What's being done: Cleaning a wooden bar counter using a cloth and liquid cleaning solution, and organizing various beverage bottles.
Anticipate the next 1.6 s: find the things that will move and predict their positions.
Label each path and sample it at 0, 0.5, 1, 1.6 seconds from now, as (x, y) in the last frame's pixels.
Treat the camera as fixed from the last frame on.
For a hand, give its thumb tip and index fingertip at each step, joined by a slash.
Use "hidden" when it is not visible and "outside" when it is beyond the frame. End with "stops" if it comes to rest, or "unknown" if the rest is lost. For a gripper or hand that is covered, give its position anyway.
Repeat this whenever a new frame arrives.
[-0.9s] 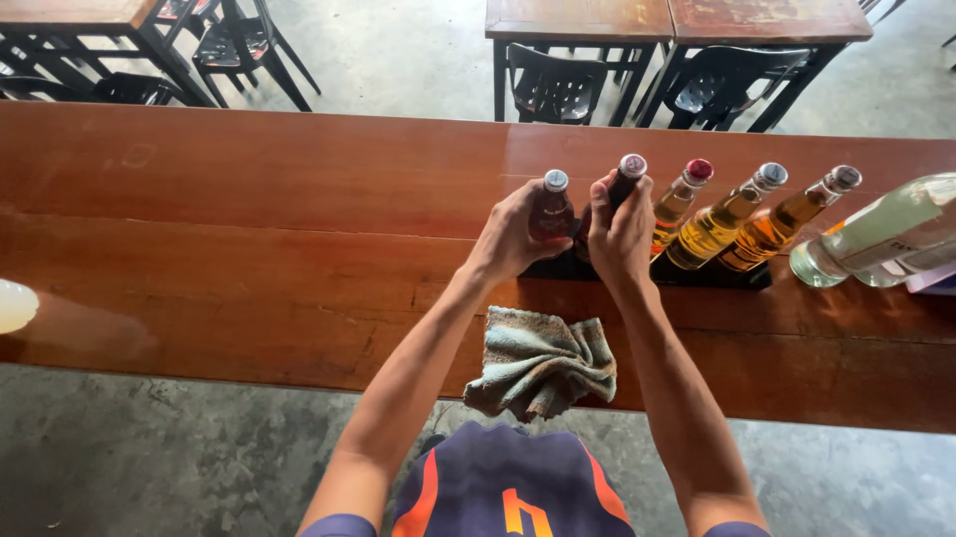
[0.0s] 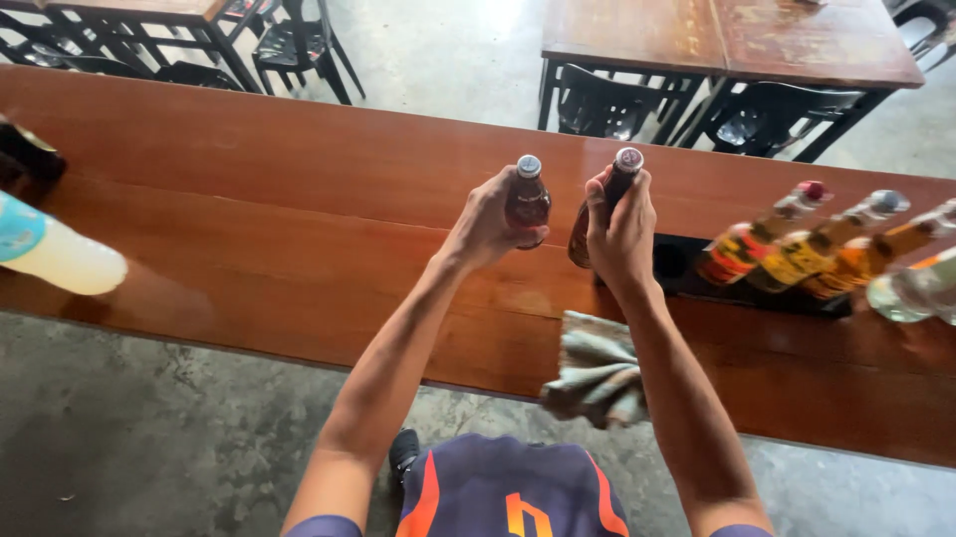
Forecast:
short brown bottle with silver cap: (527, 204) (343, 196) (277, 177) (150, 146)
tall brown bottle with red-and-white cap: (606, 204) (406, 200) (340, 171) (179, 148)
left hand: (545, 227)/(536, 184) (356, 220)/(346, 173) (298, 196)/(280, 158) (178, 174)/(142, 129)
right hand: (594, 182)/(610, 179) (394, 178)/(414, 172) (325, 149)/(345, 143) (157, 131)/(179, 122)

